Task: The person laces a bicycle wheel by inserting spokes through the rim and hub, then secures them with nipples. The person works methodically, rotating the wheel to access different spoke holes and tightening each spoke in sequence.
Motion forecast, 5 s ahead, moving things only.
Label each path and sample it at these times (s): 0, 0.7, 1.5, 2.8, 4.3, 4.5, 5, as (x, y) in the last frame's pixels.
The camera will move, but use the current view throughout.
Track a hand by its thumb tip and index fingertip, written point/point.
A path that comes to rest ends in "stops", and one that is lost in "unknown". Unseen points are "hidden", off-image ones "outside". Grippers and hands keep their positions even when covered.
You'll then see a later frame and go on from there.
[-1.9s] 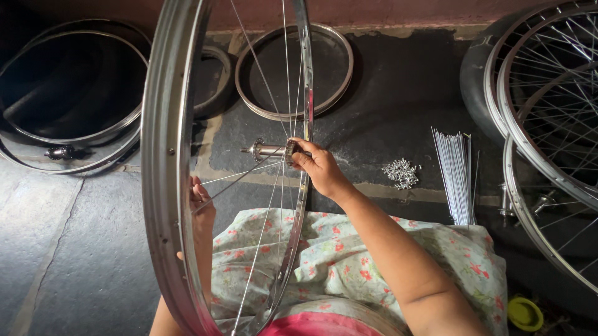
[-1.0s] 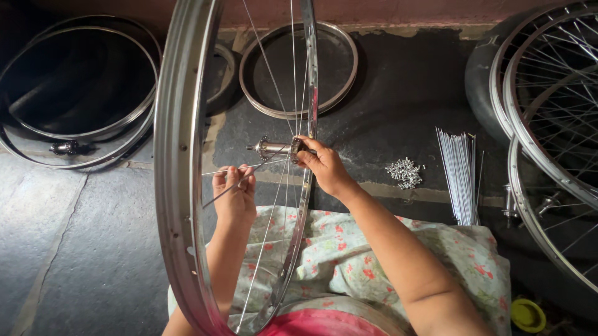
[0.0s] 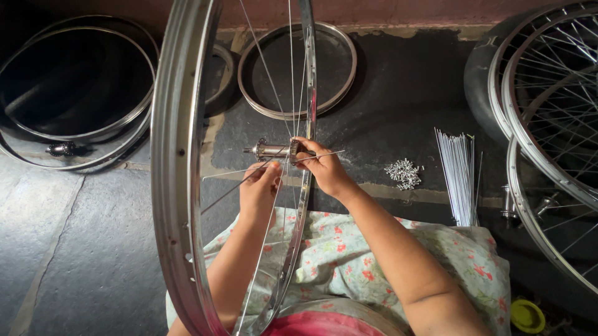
partly laced bicycle wheel with hub: (243, 150) (282, 148) (254, 143) (252, 142) (261, 140) (263, 137) (265, 132)
thin steel spoke: (276, 164) (282, 156) (278, 156) (345, 157) (286, 166) (277, 164) hidden
left hand: (274, 166)/(271, 164) (276, 154)/(279, 149) (277, 151)/(283, 135) (283, 149)/(286, 133) (280, 150)/(282, 130) (283, 153)/(285, 133) (285, 151)/(287, 141)
right hand: (299, 155)/(292, 140) (305, 151)/(298, 137) (314, 158)/(314, 157) (358, 158)/(355, 157) (278, 192)/(261, 178) (260, 195)/(237, 178) (256, 154)/(266, 130)

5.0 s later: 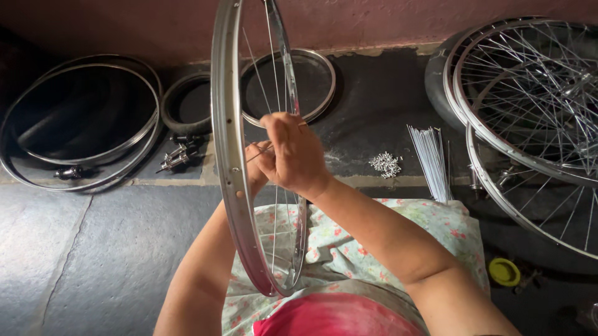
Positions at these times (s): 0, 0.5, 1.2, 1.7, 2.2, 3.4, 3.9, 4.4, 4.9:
partly laced bicycle wheel with hub: (262, 142) (269, 139) (268, 144) (265, 135) (266, 143) (235, 146) (240, 147) (248, 149) (248, 149)
thin steel spoke: hidden hidden hidden hidden hidden (239, 195) (244, 201) (250, 199) (250, 201)
left hand: (280, 157)/(281, 148) (283, 149)/(283, 138) (265, 189)/(230, 133) (269, 224)/(222, 191) (261, 181)/(249, 139) (210, 275)/(186, 256) (221, 284)/(196, 267) (227, 278)/(201, 268) (227, 281)/(204, 267)
right hand: (260, 149)/(267, 128) (268, 129)/(263, 127) (271, 118)/(269, 114) (266, 150)/(269, 143) (263, 161)/(263, 154) (291, 189)/(281, 170) (294, 184)/(285, 170) (298, 182)/(284, 167) (296, 184)/(282, 164)

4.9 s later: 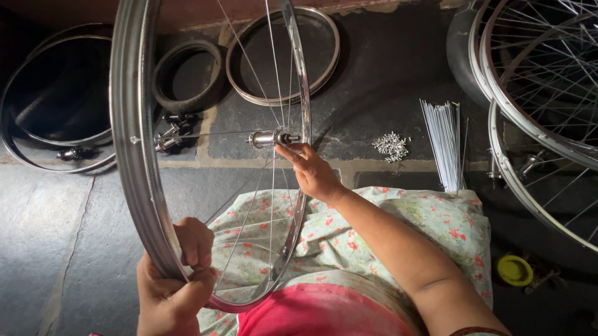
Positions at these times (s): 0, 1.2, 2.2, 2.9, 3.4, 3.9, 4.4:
partly laced bicycle wheel with hub: (229, 138) (234, 138) (252, 137) (290, 126) (290, 115) (296, 114) (291, 120)
thin steel spoke: (234, 196) (245, 183) hidden hidden hidden hidden hidden
left hand: (209, 280)/(183, 269) (220, 269)/(201, 257) (253, 226)/(246, 209) (330, 206)/(321, 192) (320, 174)/(331, 173) (324, 176)/(331, 181) (317, 177)/(326, 177)
right hand: (296, 165)/(278, 146) (398, 128)/(392, 127) (378, 124)/(379, 123) (318, 267)/(311, 264) (319, 262)/(314, 259) (323, 266)/(320, 265) (361, 251)/(357, 246)

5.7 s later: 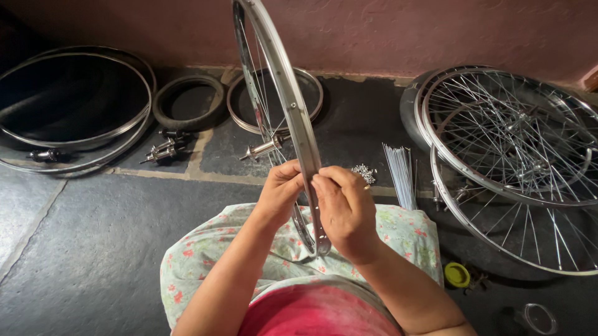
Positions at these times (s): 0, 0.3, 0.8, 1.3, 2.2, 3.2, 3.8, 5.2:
partly laced bicycle wheel with hub: (284, 135) (283, 134) (282, 135) (281, 135) (281, 142) (277, 143) (277, 143) (276, 149)
small metal spoke nipple: (315, 176) (313, 176) (313, 174) (314, 182) (309, 197) (312, 229) (315, 231) (309, 228)
left hand: (309, 174)/(316, 173) (308, 176)/(316, 175) (308, 173)/(317, 171) (309, 182)/(317, 177) (304, 192)/(314, 187) (301, 194)/(304, 200) (301, 195)/(310, 201) (269, 134)/(275, 129)
right hand: (318, 183)/(318, 175) (315, 183)/(316, 171) (315, 182)/(315, 170) (325, 196)/(316, 180) (324, 216)/(315, 198) (318, 241)/(338, 215) (322, 242)/(340, 222) (317, 240)/(329, 224)

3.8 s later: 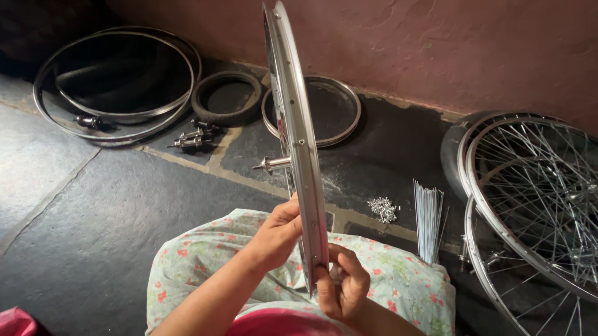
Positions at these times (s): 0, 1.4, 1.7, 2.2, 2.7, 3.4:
partly laced bicycle wheel with hub: (298, 157) (296, 163) (301, 163) (290, 155) (266, 135) (279, 136)
left hand: (310, 218)/(319, 226) (290, 147)/(298, 142) (301, 152)/(307, 147) (330, 226)/(274, 160) (211, 163)/(216, 88) (285, 135)/(252, 58)
right hand: (323, 270)/(346, 257) (318, 266)/(335, 254) (321, 267)/(331, 255) (311, 283)/(325, 254) (333, 202)/(335, 185) (421, 240)/(432, 238)

